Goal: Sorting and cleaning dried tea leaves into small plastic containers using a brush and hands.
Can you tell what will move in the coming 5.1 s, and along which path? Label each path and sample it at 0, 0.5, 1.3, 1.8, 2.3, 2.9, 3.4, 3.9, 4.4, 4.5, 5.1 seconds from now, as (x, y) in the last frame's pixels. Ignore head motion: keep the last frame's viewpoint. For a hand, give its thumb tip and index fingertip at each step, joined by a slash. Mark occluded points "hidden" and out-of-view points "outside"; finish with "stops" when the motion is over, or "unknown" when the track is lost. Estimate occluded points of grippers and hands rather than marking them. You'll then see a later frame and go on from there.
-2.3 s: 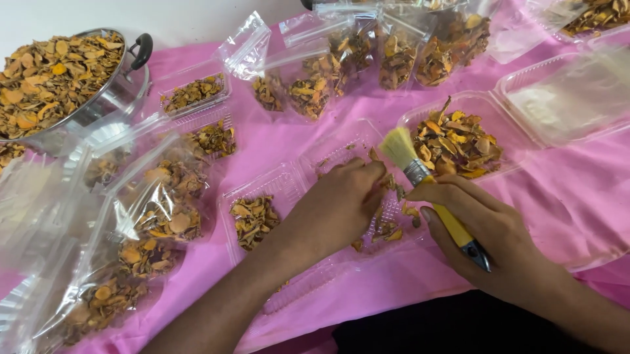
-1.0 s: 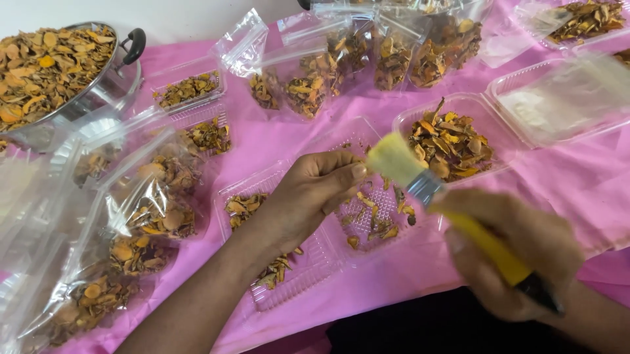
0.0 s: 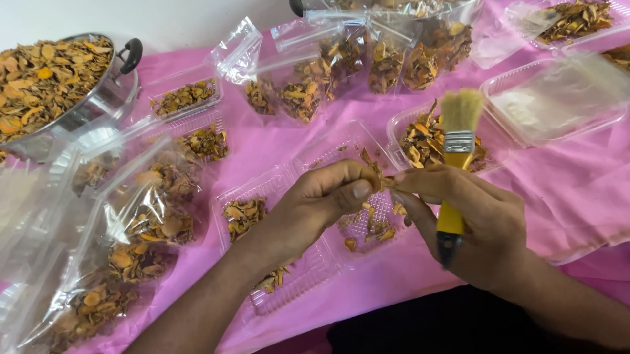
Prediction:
yellow-handled paintbrush: (455, 182) (500, 181) (492, 208) (439, 186) (500, 115) (421, 195) (418, 197) (425, 191) (463, 205) (485, 195) (449, 188)
left hand: (368, 187)/(384, 193) (373, 187)/(375, 204) (360, 177)/(367, 194) (371, 196)/(375, 203) (380, 243)/(380, 231) (388, 216)/(383, 224) (383, 221)/(375, 228) (395, 209)/(398, 218) (366, 183)/(349, 206) (362, 182)/(340, 202) (360, 185)/(342, 208)
right hand: (396, 197)/(401, 190) (447, 197)/(464, 195) (570, 235)/(518, 203) (411, 209)/(425, 183) (473, 138)/(478, 120) (400, 222)/(402, 200) (396, 223)/(396, 213) (404, 210)/(406, 198) (479, 207)/(449, 189) (517, 195)/(476, 177) (444, 193)/(424, 188)

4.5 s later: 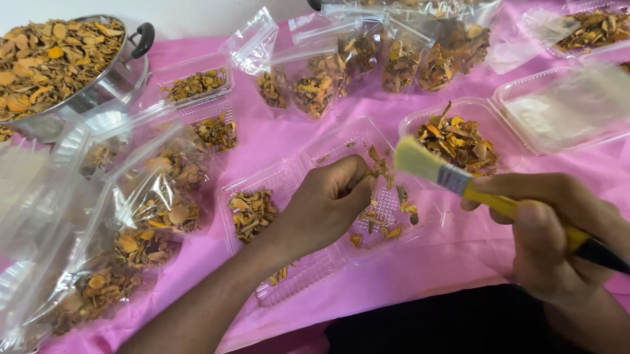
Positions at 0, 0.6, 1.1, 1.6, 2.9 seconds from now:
yellow-handled paintbrush: (497, 200) (460, 190) (433, 202) (494, 217) (508, 116)
left hand: (372, 180)/(349, 199) (369, 183)/(351, 205) (396, 218)/(381, 237) (376, 184)/(352, 206) (370, 192)/(360, 152)
right hand: (531, 201)/(488, 181) (455, 195)/(435, 189) (407, 223)/(409, 204) (488, 229)/(449, 230) (477, 130)/(483, 125)

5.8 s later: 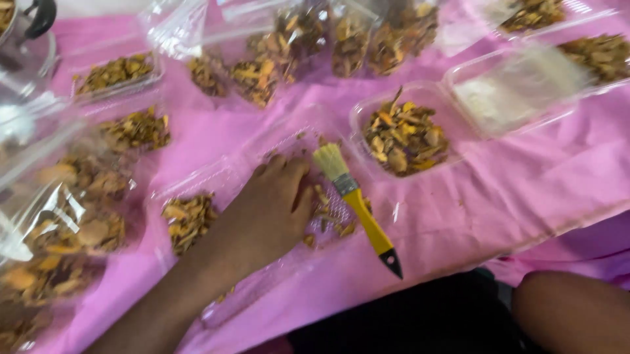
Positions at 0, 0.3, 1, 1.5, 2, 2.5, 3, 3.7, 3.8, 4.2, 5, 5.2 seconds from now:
yellow-handled paintbrush: (359, 208) (359, 208) (359, 208) (387, 204) (457, 175) (416, 205) (432, 160) (376, 185) (371, 191) (380, 190) (418, 204) (398, 172)
dried tea leaf piece: hidden hidden hidden hidden hidden hidden hidden (346, 196) (348, 200) (345, 201) (317, 171) (329, 184)
left hand: (311, 188)/(314, 189) (292, 179)/(298, 190) (323, 193)/(319, 200) (329, 183)/(323, 199) (320, 176)/(318, 196) (315, 167)/(326, 167) (324, 180)/(328, 201) (337, 192)/(349, 199) (338, 195)/(354, 205) (339, 206)/(341, 210) (313, 177)/(312, 179) (320, 189)/(327, 190)

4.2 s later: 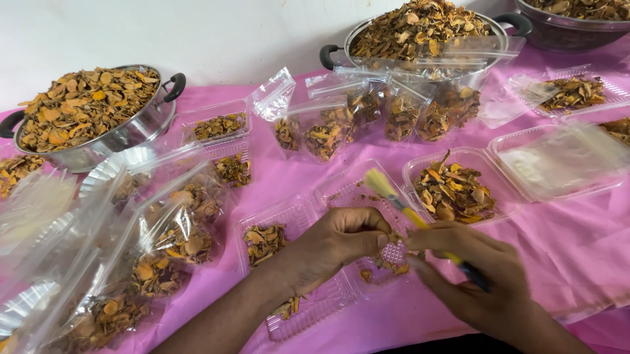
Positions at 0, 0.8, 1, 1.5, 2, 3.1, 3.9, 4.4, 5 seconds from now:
yellow-handled paintbrush: (426, 229) (459, 244) (442, 216) (495, 162) (485, 218) (444, 238) (410, 218) (461, 257) (432, 191)
dried tea leaf piece: (395, 238) (372, 210) (383, 221) hidden hidden hidden hidden hidden hidden
dried tea leaf piece: hidden hidden hidden hidden hidden (371, 201) (386, 229) (383, 220) (381, 210)
left hand: (389, 242)/(391, 245) (369, 215)/(368, 216) (376, 224)/(380, 226) (370, 220)/(374, 208) (377, 195)/(368, 214) (366, 200)/(362, 215) (381, 226)/(376, 242) (365, 221)/(350, 239) (375, 218)/(376, 236)
right hand: (408, 265)/(409, 248) (474, 257)/(457, 237) (420, 242)/(416, 217) (461, 190)/(471, 170) (484, 233)/(464, 223) (446, 249)/(425, 229) (388, 240)/(389, 224) (486, 277)/(459, 238) (420, 211)/(408, 200)

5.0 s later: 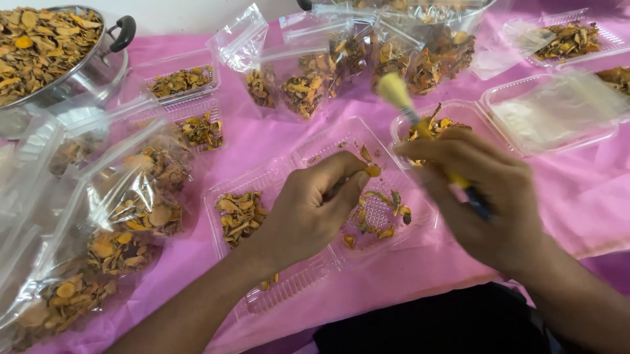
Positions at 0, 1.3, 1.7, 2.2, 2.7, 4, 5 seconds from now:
yellow-handled paintbrush: (433, 146) (369, 111) (403, 94) (453, 191) (440, 207) (373, 146) (392, 123)
dried tea leaf piece: (372, 170) (341, 157) (337, 150) (344, 157) stops
left hand: (366, 180)/(367, 199) (337, 162)/(338, 181) (338, 159)/(326, 183) (343, 162)/(332, 180) (341, 160)/(335, 176) (342, 159)/(347, 171) (339, 154)/(350, 157)
right hand: (416, 170)/(402, 157) (345, 155)/(342, 152) (390, 120)/(354, 105) (482, 180)/(442, 196) (471, 197)/(422, 203) (358, 170)/(354, 162) (373, 137)/(364, 133)

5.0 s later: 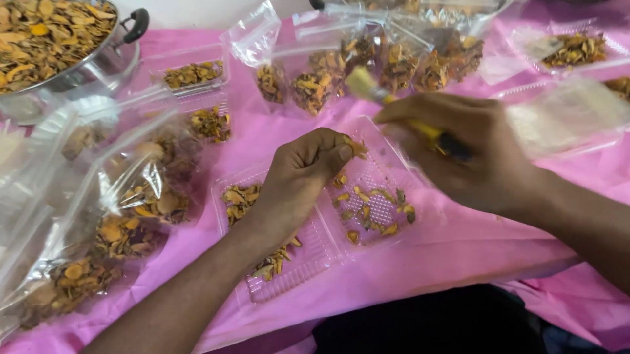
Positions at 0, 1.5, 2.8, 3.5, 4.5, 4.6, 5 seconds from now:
yellow-handled paintbrush: (408, 116) (381, 144) (434, 164) (392, 150) (369, 160) (379, 155) (401, 150)
left hand: (352, 147)/(362, 151) (369, 210)/(364, 206) (339, 152)/(340, 158) (363, 166)/(361, 178) (349, 189)/(340, 190) (340, 195)/(342, 193) (351, 201)/(350, 215)
right hand: (389, 130)/(380, 126) (382, 168)/(366, 158) (445, 160)/(414, 154) (376, 175)/(365, 161) (408, 198)/(368, 207) (371, 189)/(377, 202) (387, 169)/(367, 162)

